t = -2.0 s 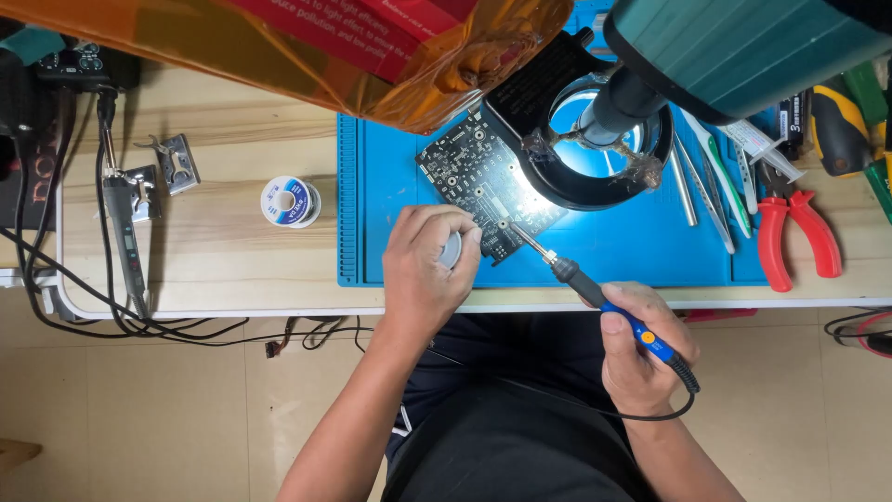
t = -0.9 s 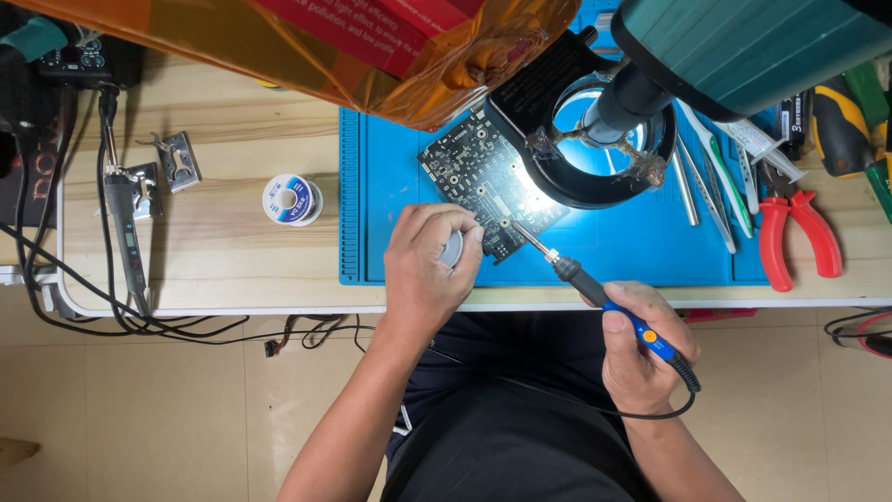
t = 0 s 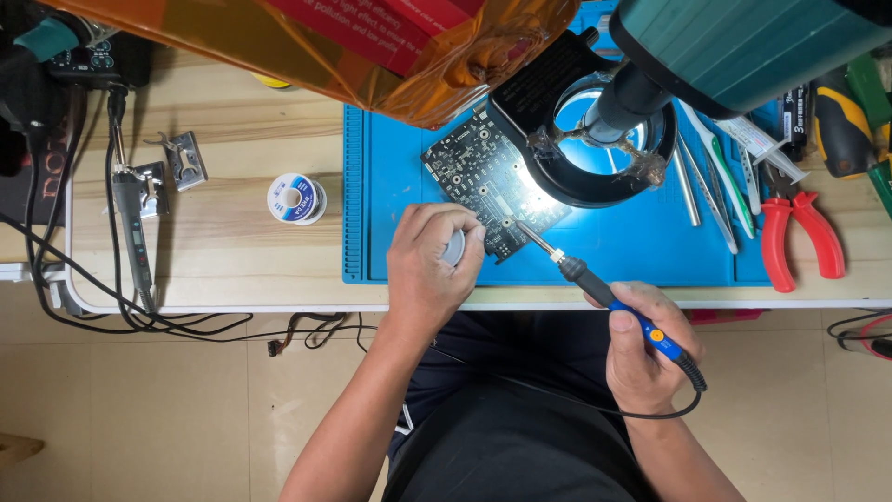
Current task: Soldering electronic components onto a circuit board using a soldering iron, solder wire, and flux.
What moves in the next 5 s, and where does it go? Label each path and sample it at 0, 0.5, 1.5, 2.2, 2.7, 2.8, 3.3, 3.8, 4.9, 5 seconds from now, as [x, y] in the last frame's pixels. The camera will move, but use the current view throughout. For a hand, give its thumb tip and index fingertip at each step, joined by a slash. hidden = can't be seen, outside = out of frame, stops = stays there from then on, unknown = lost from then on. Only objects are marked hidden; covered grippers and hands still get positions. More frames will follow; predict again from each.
blue and black soldering iron: [609, 298] [613, 298] [608, 298] [607, 298] [608, 297] [608, 297] [635, 295] [659, 257] [681, 256] [681, 255]
small plain white spool: [453, 248] [451, 248] [451, 248] [451, 248] [451, 247] [451, 247] [447, 246] [460, 221] [495, 185] [494, 183]
left hand: [480, 227]/[478, 226] [477, 227]/[477, 227] [478, 228]/[478, 228] [478, 228]/[478, 228] [479, 228]/[479, 228] [478, 227]/[477, 229] [475, 227]/[474, 226] [483, 198]/[482, 202] [506, 176]/[508, 178] [503, 173]/[505, 182]
right hand: [621, 313]/[617, 288] [623, 313]/[619, 289] [619, 312]/[615, 288] [619, 312]/[615, 288] [618, 312]/[614, 288] [617, 311]/[615, 288] [652, 307]/[644, 279] [665, 266]/[659, 243] [663, 242]/[649, 223] [665, 244]/[650, 225]

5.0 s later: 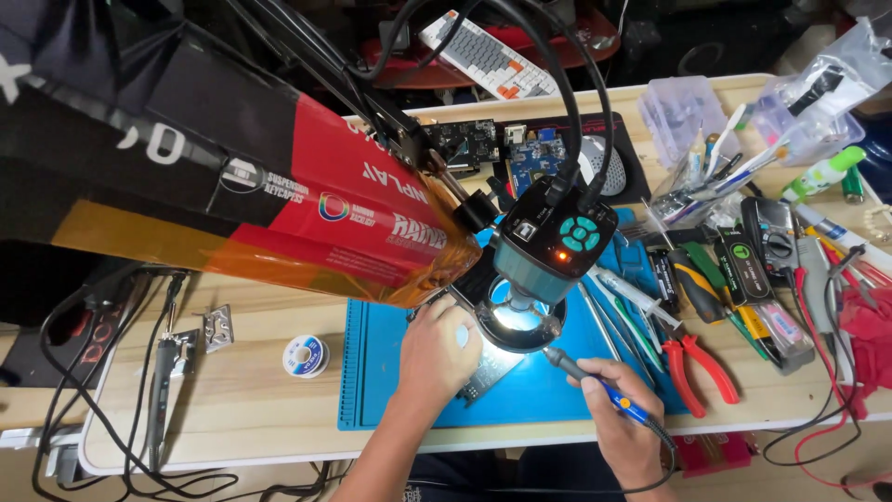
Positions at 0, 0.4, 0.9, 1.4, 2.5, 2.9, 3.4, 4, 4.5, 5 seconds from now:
blue and black soldering iron: [602, 386] [600, 390] [586, 423] [507, 471] [436, 373] [435, 363] stops
small plain white spool: [461, 336] [456, 330] [400, 352] [374, 366] stops
translucent flux syringe: [637, 294] [637, 294] [637, 294] [637, 294] [681, 287] [638, 351] [554, 385] [560, 372] stops
left hand: [467, 329]/[469, 335] [464, 327]/[465, 336] [405, 340]/[405, 340] [491, 468]/[490, 484] [436, 377]/[450, 389] [435, 365]/[441, 391] [431, 369]/[449, 375] [431, 374]/[444, 371] [434, 375]/[445, 370] [438, 373]/[455, 376]
right hand: [588, 378]/[577, 364] [584, 381]/[575, 365] [579, 427]/[581, 409] [501, 486]/[516, 477] [687, 319]/[698, 298] [653, 388]/[654, 366] [595, 420]/[571, 386] [595, 394]/[570, 357] [588, 397]/[566, 359] [585, 396]/[557, 366]

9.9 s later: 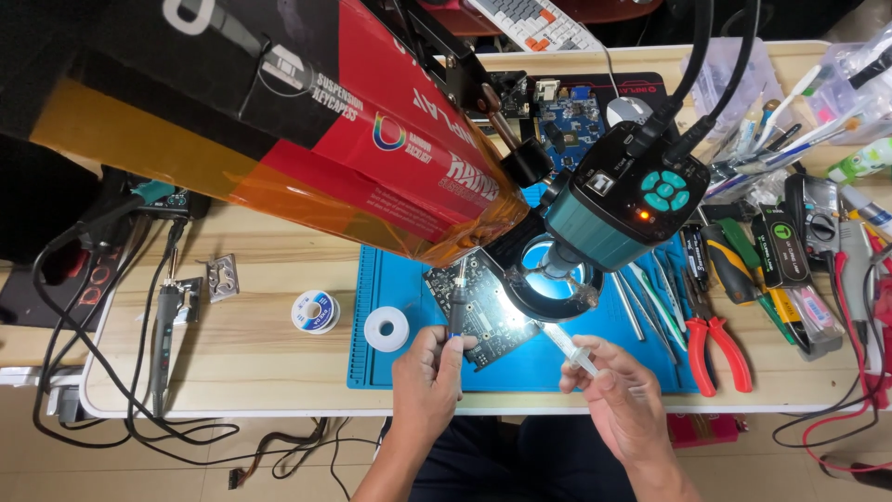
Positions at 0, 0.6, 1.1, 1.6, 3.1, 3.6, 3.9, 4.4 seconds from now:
blue and black soldering iron: [456, 329] [456, 329] [460, 342] [523, 411] [588, 397] [625, 370] [620, 365] [613, 372]
small plain white spool: [386, 329] [386, 329] [386, 329] [386, 329] hidden [489, 330] [493, 321] hidden
translucent flux syringe: [571, 350] [585, 346] [729, 224] stops
left hand: [456, 340]/[471, 342] [457, 340]/[470, 342] [461, 352]/[476, 361] [531, 432]/[518, 434] [535, 394]/[527, 402] [502, 307]/[501, 309] [501, 304]/[497, 310] [501, 302]/[491, 313]
right hand: [604, 376]/[576, 342] [616, 376]/[593, 337] [686, 271]/[707, 247] [698, 294]/[701, 319] [550, 395]/[566, 387] [608, 356]/[595, 326] [595, 348]/[594, 325] [584, 359]/[584, 341]

